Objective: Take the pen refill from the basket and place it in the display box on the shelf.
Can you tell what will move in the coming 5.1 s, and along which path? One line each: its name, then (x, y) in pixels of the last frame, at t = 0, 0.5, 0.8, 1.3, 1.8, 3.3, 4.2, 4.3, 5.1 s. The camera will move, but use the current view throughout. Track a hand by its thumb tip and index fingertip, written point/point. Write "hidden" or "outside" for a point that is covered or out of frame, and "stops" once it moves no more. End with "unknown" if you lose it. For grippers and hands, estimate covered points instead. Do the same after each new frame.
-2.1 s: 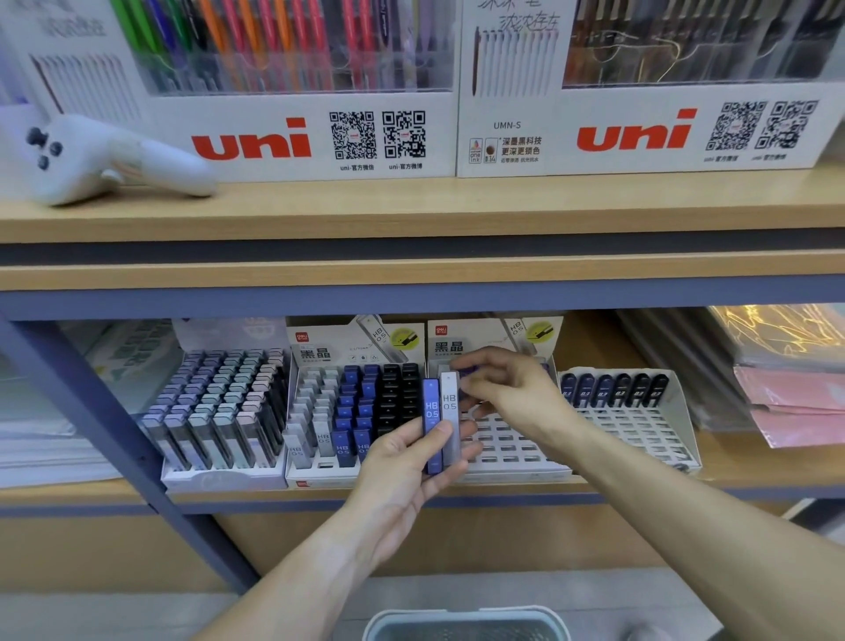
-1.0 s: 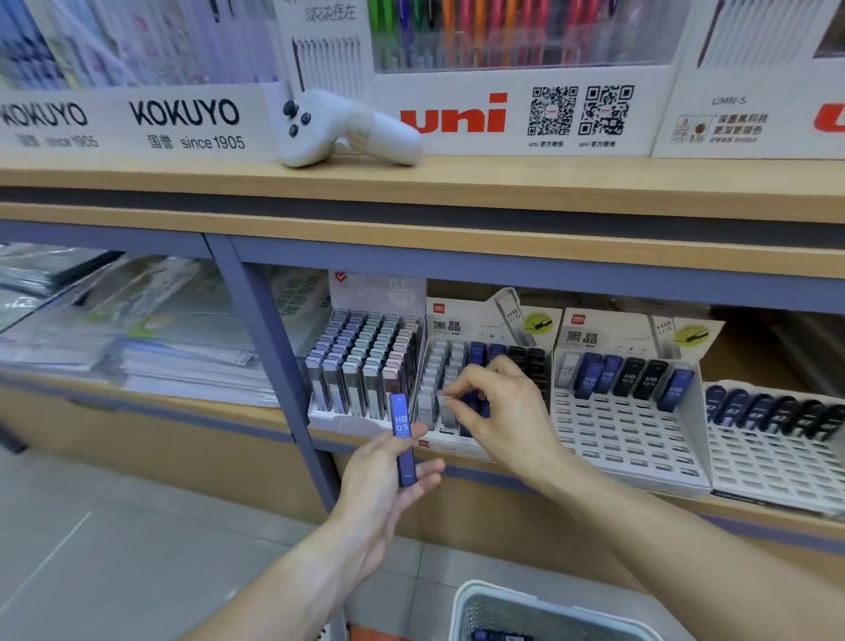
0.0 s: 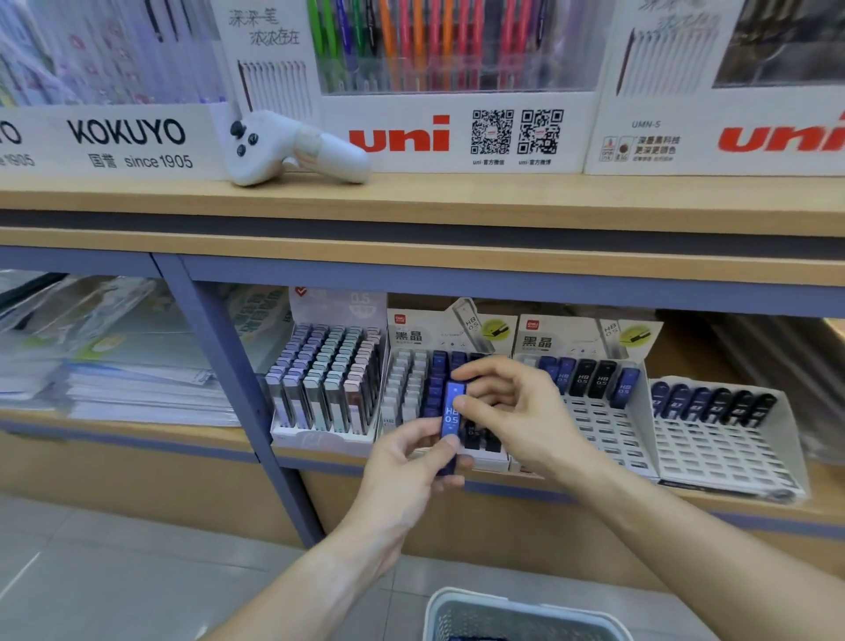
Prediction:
blue HB refill case: (452, 423) (582, 405) (581, 381) (564, 382) (564, 381) (563, 373) stops
light grey HB refill case: hidden hidden hidden hidden hidden hidden hidden outside (583, 441)
left hand: (453, 437)/(457, 423) (563, 435)/(562, 397) (578, 438)/(582, 399) (557, 451)/(572, 426) (569, 447)/(576, 420) outside outside outside (592, 503)/(595, 481)
right hand: (457, 401)/(456, 379) (599, 387)/(607, 372) (601, 377)/(602, 366) (579, 380)/(573, 366) (587, 382)/(572, 353) outside outside outside (582, 467)/(590, 496)

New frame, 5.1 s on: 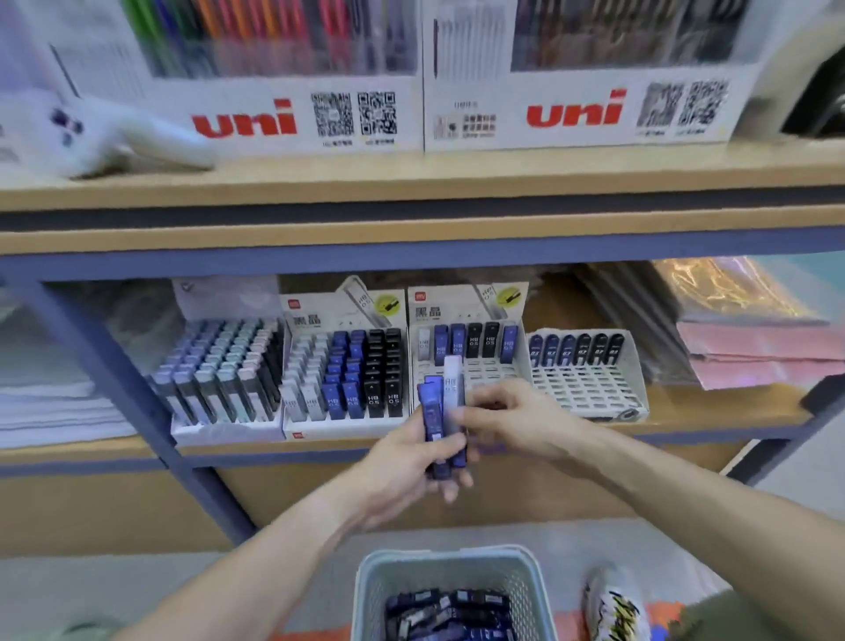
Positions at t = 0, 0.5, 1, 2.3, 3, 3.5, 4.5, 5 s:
light grey HB refill case: (453, 390) (445, 353) (454, 360) (422, 342) stops
blue HB refill case: (458, 447) (447, 401) (445, 407) (423, 393) (452, 395) (469, 393) (458, 344) (454, 341)
blue HB refill case: (433, 416) (421, 375) (423, 387) (407, 397) (411, 387) (416, 385) (435, 391) (434, 394)
left hand: (463, 441)/(469, 423) (449, 388)/(460, 380) (447, 398)/(456, 393) (430, 410)/(438, 401) (437, 394)/(441, 388) (437, 393)/(441, 390) (436, 395)/(447, 391) (436, 402)/(447, 396)
right hand: (450, 411)/(460, 435) (445, 359)/(450, 340) (457, 349)/(464, 334) (435, 336)/(425, 324) (477, 395)/(475, 387) (475, 411)/(452, 352) (465, 343)/(459, 328) (461, 338)/(456, 324)

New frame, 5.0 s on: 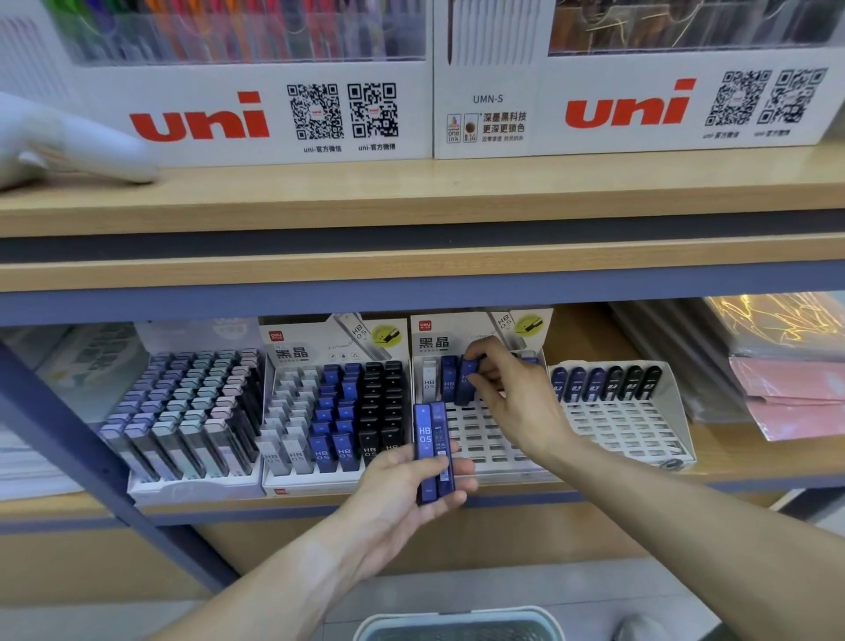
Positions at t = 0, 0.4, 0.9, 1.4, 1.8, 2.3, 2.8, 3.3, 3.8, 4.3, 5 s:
blue HB refill case: (466, 382) (455, 387) (449, 381) stops
blue HB refill case: (444, 449) (440, 447) (439, 442) (457, 432) (457, 434) (476, 383) (470, 387) hidden hidden hidden hidden
blue HB refill case: (425, 452) (424, 451) (422, 447) (425, 445) (426, 446) (431, 445) (443, 437) (458, 422) (462, 393) (452, 399) (451, 400)
left hand: (447, 460)/(459, 450) (446, 460)/(457, 450) (442, 455)/(451, 443) (445, 452)/(459, 440) (444, 453)/(456, 442) (429, 451)/(458, 452) (448, 449)/(462, 436) (451, 449)/(464, 448) (435, 456)/(462, 456) (441, 449)/(448, 443) (442, 468)/(437, 446)
right hand: (474, 377)/(468, 361) (464, 383)/(457, 366) (453, 378)/(453, 369) (459, 405)/(447, 384) (467, 401)/(462, 385) (488, 383)/(481, 372) (485, 383)/(469, 364) (465, 394)/(466, 375) (471, 392)/(466, 380) (460, 398)/(452, 387) (461, 402)/(457, 389)

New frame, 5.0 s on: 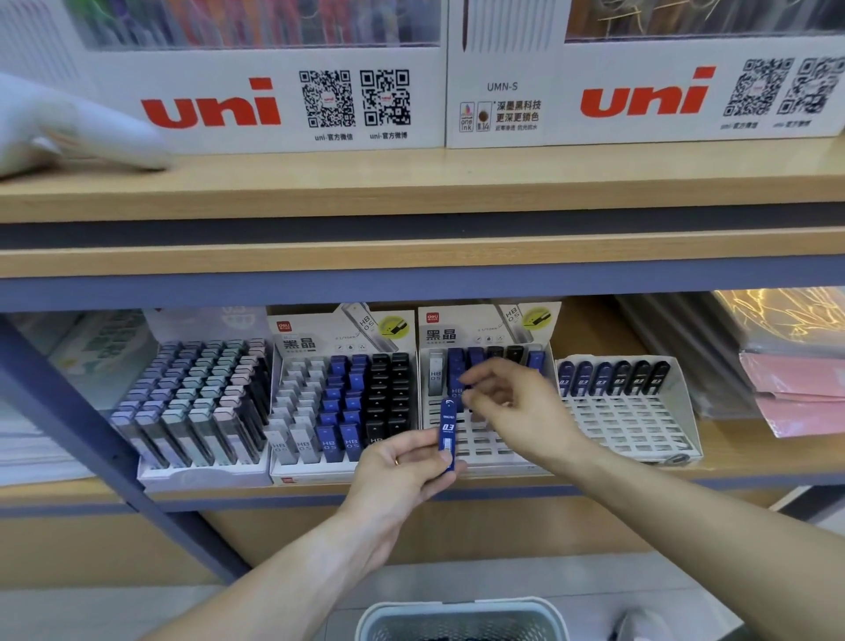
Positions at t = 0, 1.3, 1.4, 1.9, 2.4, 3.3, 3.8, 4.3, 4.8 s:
navy round-topped refill case: (448, 435) (567, 427) (576, 423) (607, 400) (604, 375) (579, 376) (569, 383) stops
left hand: (449, 459)/(444, 437) (571, 457)/(561, 433) (578, 453)/(568, 432) (587, 422)/(584, 401) (591, 445)/(578, 406) (594, 446)/(582, 421) (594, 447)/(581, 430) (572, 457)/(583, 419) (560, 489)/(558, 436)
right hand: (468, 394)/(464, 382) (584, 420)/(587, 388) (590, 417)/(594, 383) (618, 384)/(638, 375) (608, 377)/(628, 370) (577, 377)/(591, 365) (587, 390)/(574, 371) (585, 426)/(596, 413) (568, 459)/(573, 453)

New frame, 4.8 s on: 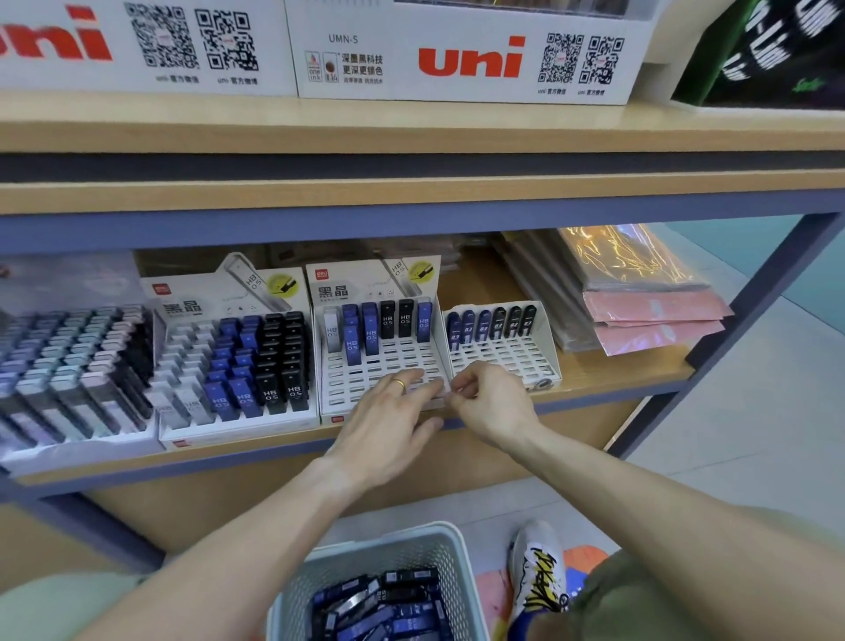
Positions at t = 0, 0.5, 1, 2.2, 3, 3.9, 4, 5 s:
blue HB refill case: hidden hidden hidden hidden (386, 561) (350, 359) (347, 367) (352, 366)
left hand: (440, 415)/(440, 373) (387, 509)/(391, 468) outside/(350, 617) outside/(373, 617) (393, 620)/(392, 593) (336, 363)/(362, 359) (333, 369)/(358, 366) (341, 371)/(354, 368)
right hand: (449, 391)/(454, 386) (404, 529)/(410, 505) outside/(403, 627) outside (355, 591)/(371, 592) (350, 356)/(357, 310) (348, 365)/(353, 321) (358, 361)/(357, 324)

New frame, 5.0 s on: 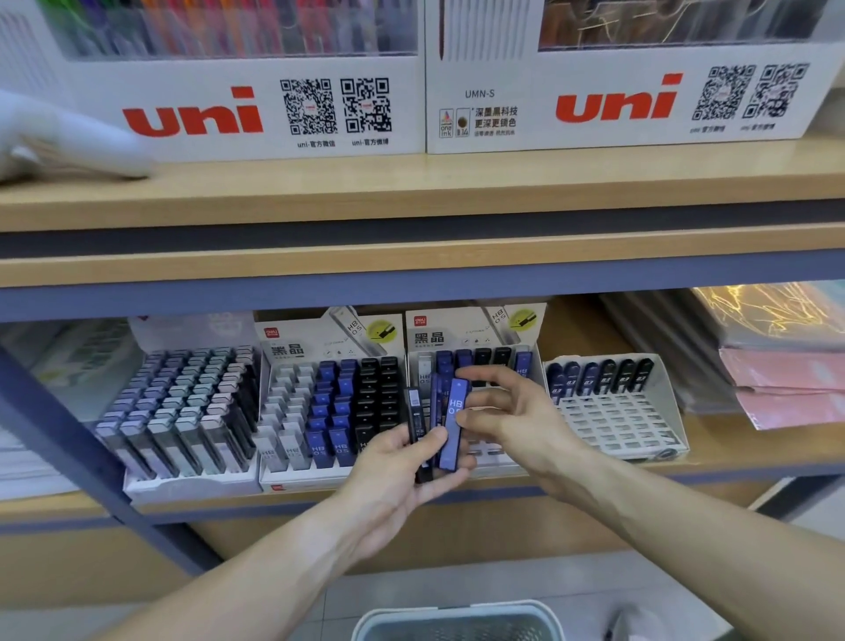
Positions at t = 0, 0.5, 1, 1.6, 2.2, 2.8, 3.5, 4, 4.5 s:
blue HB refill case: (453, 424) (463, 426) (477, 435) (488, 401) (472, 389) (471, 389) (466, 380) hidden hidden
blue HB refill case: (437, 412) (447, 420) (460, 430) (451, 431) (451, 447) (456, 442) (469, 394) (448, 402) (449, 403)
black refill case: (417, 430) (426, 431) (426, 439) (416, 433) (424, 442) (428, 441) (433, 457) (436, 453) (439, 453)
left hand: (443, 430)/(454, 425) (453, 427)/(455, 426) (474, 456)/(463, 437) (448, 451)/(450, 440) (442, 466)/(453, 447) (448, 461)/(458, 441) (441, 457)/(465, 456) (449, 455)/(447, 448) (444, 476)/(430, 443)
right hand: (459, 419)/(458, 378) (470, 417)/(467, 382) (483, 425)/(481, 391) (500, 388)/(503, 361) (482, 385)/(473, 371) (486, 385)/(476, 361) (480, 386)/(478, 367) (455, 400)/(449, 387) (474, 401)/(456, 376)

